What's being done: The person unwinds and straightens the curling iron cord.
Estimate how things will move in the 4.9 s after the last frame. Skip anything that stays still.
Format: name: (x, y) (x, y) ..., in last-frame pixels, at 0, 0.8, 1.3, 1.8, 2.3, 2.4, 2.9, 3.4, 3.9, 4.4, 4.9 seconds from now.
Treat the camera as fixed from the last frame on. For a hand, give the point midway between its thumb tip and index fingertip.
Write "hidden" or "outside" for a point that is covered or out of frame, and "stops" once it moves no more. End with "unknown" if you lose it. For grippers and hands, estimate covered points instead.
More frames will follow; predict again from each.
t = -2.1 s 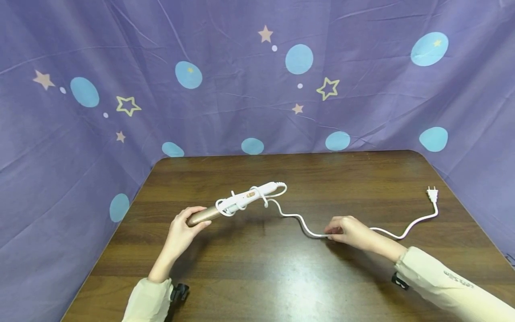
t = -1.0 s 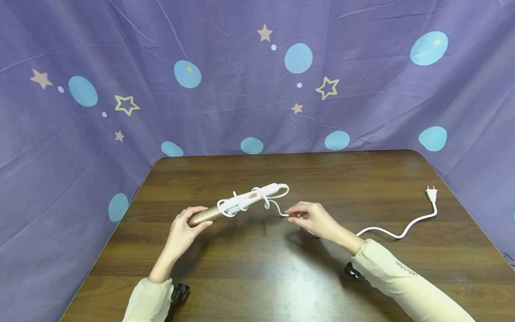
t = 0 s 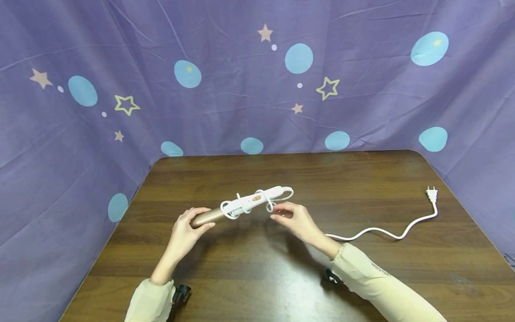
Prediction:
white and gold curling iron: (239, 205) (238, 208) (235, 210) (231, 212) (231, 211) (232, 210) (226, 202) (226, 203) (229, 210) stops
white power cord with plug: (315, 234) (300, 234) (308, 231) (315, 226) (318, 227) (319, 227) (315, 230) (315, 228) (318, 217) (319, 213) (318, 212)
left hand: (206, 218) (204, 220) (202, 221) (198, 223) (199, 223) (199, 222) (194, 218) (194, 219) (196, 222) stops
right hand: (266, 214) (272, 210) (278, 201) (284, 192) (288, 192) (287, 193) (281, 204) (284, 203) (290, 187) (293, 178) (293, 175)

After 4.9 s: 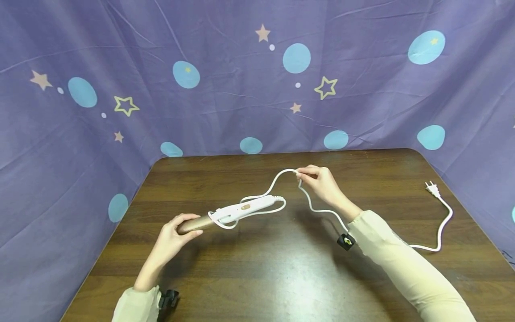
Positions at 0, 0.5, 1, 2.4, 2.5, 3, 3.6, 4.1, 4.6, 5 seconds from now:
white and gold curling iron: (228, 213) (223, 208) (217, 198) (214, 192) (214, 192) (216, 191) (217, 191) (220, 191) (223, 193) (224, 193)
white power cord with plug: (316, 211) (316, 212) (317, 214) (313, 212) (313, 213) (302, 224) (294, 239) (294, 241) stops
left hand: (194, 225) (191, 222) (186, 215) (185, 210) (185, 210) (187, 210) (188, 209) (190, 209) (193, 209) (195, 210)
right hand: (291, 174) (291, 173) (288, 180) (282, 203) (282, 207) (282, 223) (277, 226) (260, 210) (253, 196) (250, 196)

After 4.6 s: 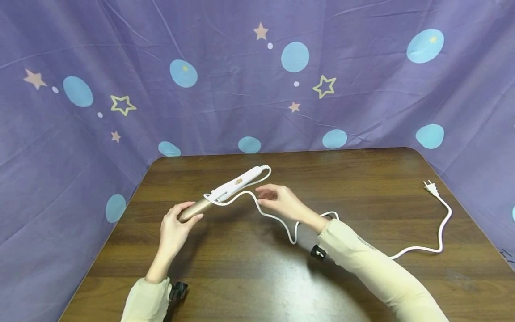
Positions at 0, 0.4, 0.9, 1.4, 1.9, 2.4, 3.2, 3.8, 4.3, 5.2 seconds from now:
white and gold curling iron: (221, 193) (223, 193) (224, 196) (228, 204) (228, 212) (219, 212) (195, 200) (186, 189) stops
white power cord with plug: (294, 242) (294, 243) (289, 239) (284, 233) (284, 232) (284, 232) (285, 233) (286, 235) (287, 237) (290, 245)
left hand: (191, 209) (193, 210) (194, 211) (197, 216) (193, 222) (185, 224) (163, 220) (160, 214) (165, 209) (167, 210)
right hand: (251, 196) (248, 196) (247, 196) (251, 190) (258, 181) (268, 175) (279, 170) (270, 181) (259, 196) (249, 241)

